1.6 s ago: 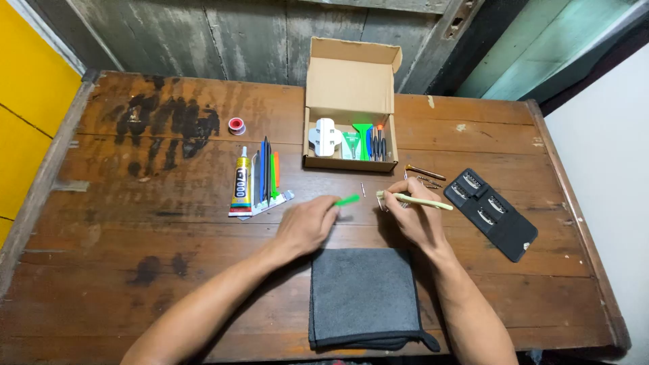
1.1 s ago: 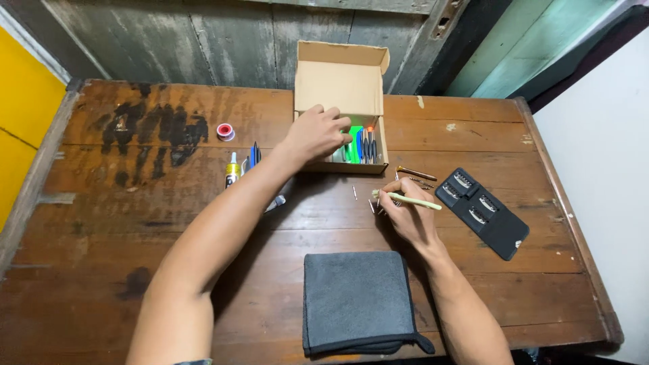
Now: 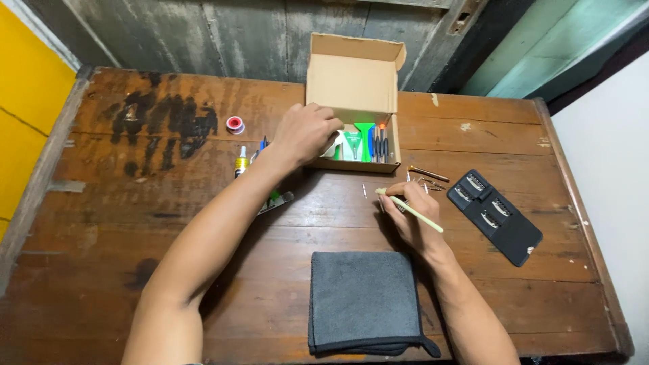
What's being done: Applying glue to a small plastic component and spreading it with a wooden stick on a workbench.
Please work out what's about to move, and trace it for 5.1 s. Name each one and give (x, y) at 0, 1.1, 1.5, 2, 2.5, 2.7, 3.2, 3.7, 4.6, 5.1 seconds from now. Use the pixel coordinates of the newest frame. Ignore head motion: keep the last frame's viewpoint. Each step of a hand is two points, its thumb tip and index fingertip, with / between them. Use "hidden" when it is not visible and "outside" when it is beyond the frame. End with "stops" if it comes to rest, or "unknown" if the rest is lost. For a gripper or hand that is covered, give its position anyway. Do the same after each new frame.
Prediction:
green plastic pry tool: (270, 169) (270, 169) (279, 170) (264, 167) (321, 212) (318, 209) (327, 213) (327, 217) (326, 225) (332, 225)
pale green brush: (411, 210) (364, 243) (363, 243) (370, 240) (401, 211) (401, 211) (386, 219) (387, 222) (372, 238) (371, 238)
left hand: (336, 135)/(333, 131) (271, 197)/(269, 194) (271, 192)/(276, 192) (278, 191)/(284, 193) (322, 239)/(323, 234) (317, 238)/(320, 232) (310, 238)/(326, 232) (314, 233)/(324, 232) (314, 229)/(322, 235) (317, 232)/(322, 242)
right hand: (383, 197)/(387, 195) (334, 241)/(333, 237) (334, 241)/(334, 239) (336, 236)/(337, 233) (363, 206)/(368, 199) (362, 206)/(367, 200) (353, 215)/(356, 206) (359, 212)/(359, 205) (343, 225)/(341, 226) (339, 231)/(336, 232)

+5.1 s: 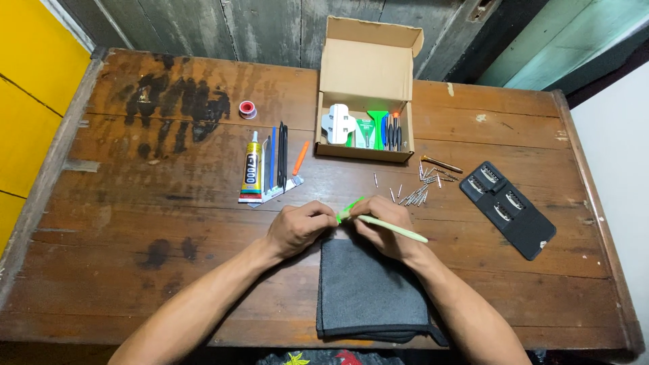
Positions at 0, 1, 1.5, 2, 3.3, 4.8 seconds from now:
pale green brush: (385, 225) (391, 219) (391, 214) (390, 211) (382, 223) (390, 210)
left hand: (330, 219)/(335, 228) (329, 216)/(336, 223) (330, 218)/(338, 223) (327, 214)/(337, 214) (330, 213)/(335, 208) (329, 214)/(334, 209)
right hand: (353, 217)/(350, 218) (356, 220)/(356, 216) (368, 211)/(368, 209) (370, 214)/(371, 212) (358, 216)/(352, 213) (389, 217)/(388, 208)

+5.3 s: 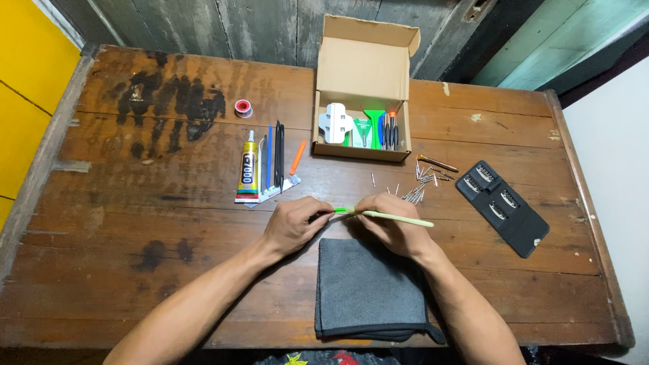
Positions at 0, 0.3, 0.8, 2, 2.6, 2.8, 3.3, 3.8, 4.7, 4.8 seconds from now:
pale green brush: (391, 217) (386, 213) (382, 214) (403, 196) (394, 199) (387, 197) (394, 195) (407, 192) (400, 199) (402, 199)
left hand: (328, 215)/(333, 211) (331, 219)/(334, 218) (332, 217)/(335, 220) (335, 218)/(334, 222) (343, 229)/(336, 230) (342, 229)/(337, 230) (341, 229)/(338, 228) (339, 225)/(335, 226) stops
right hand: (361, 218)/(357, 213) (364, 222)/(361, 215) (359, 222)/(357, 216) (371, 204)/(373, 199) (356, 216)/(357, 210) (366, 208)/(368, 207) (372, 199)/(373, 195) stops

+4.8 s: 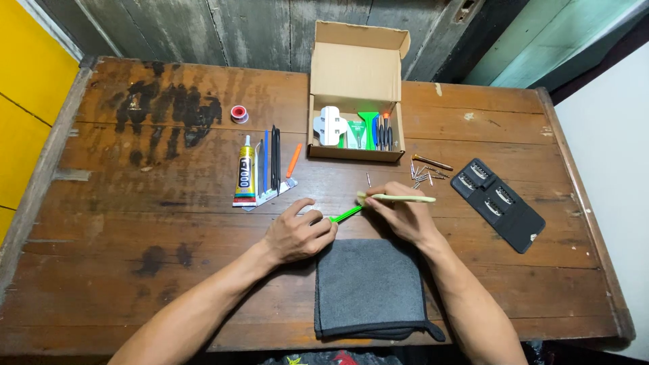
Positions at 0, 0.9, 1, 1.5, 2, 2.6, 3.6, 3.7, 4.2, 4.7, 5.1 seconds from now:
pale green brush: (396, 198) (388, 198) (387, 196) (384, 196) (392, 200) (385, 205) (376, 217) (378, 213) (380, 216) (404, 191) (408, 191)
right hand: (367, 202)/(366, 194) (361, 202)/(362, 197) (367, 195)/(370, 191) (365, 200)/(367, 196) (357, 209)/(359, 203) (360, 212)/(359, 205) (357, 215)/(358, 211) (361, 211)/(362, 208) (363, 211)/(363, 208) (368, 205)/(368, 192) (371, 198)/(373, 192)

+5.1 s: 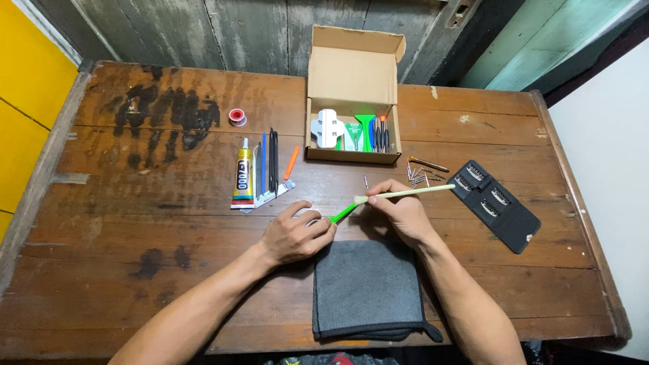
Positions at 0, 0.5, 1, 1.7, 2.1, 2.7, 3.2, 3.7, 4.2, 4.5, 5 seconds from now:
pale green brush: (405, 193) (400, 201) (377, 218) (379, 213) (380, 206) (394, 200) (380, 200) (387, 197) (379, 197) stops
left hand: (332, 225)/(331, 228) (332, 227)/(331, 228) (333, 229)/(330, 231) (333, 232)/(329, 233) (333, 232)/(329, 234) (336, 232)/(333, 234) (336, 231)/(336, 232) (336, 232)/(336, 231) (336, 232)/(338, 231) (333, 224)/(332, 223) (321, 212)/(327, 209)
right hand: (367, 200)/(370, 194) (360, 206)/(366, 200) (344, 219)/(348, 220) (348, 216)/(355, 218) (363, 203)/(368, 201) (361, 204)/(367, 204) stops

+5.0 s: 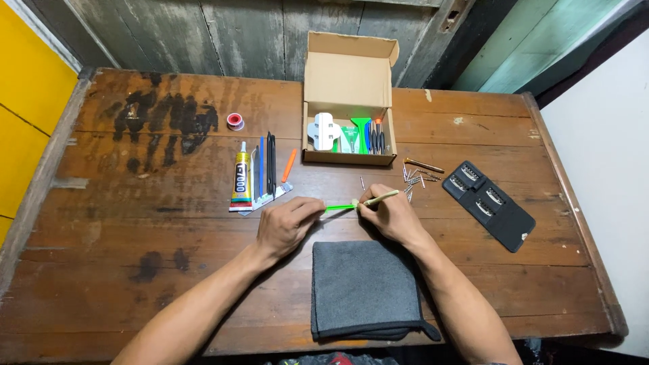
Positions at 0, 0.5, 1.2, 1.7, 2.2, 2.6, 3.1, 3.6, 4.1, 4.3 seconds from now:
green plastic pry tool: (339, 208) (337, 207) (338, 215) (339, 215) (339, 215) (330, 212) (327, 209) (323, 208) (335, 212) (332, 213)
pale green brush: (377, 199) (372, 205) (373, 209) (375, 208) (375, 213) (367, 219) (360, 214) (357, 209) (370, 218) (362, 216)
right hand: (358, 207)/(362, 206) (358, 209)/(365, 207) (351, 214)/(357, 213) (355, 216)/(361, 213) (357, 218)/(364, 216) (344, 220)/(348, 220) (341, 217)/(346, 214) (332, 212)/(335, 209) (358, 223)/(365, 217) (348, 220)/(353, 215)

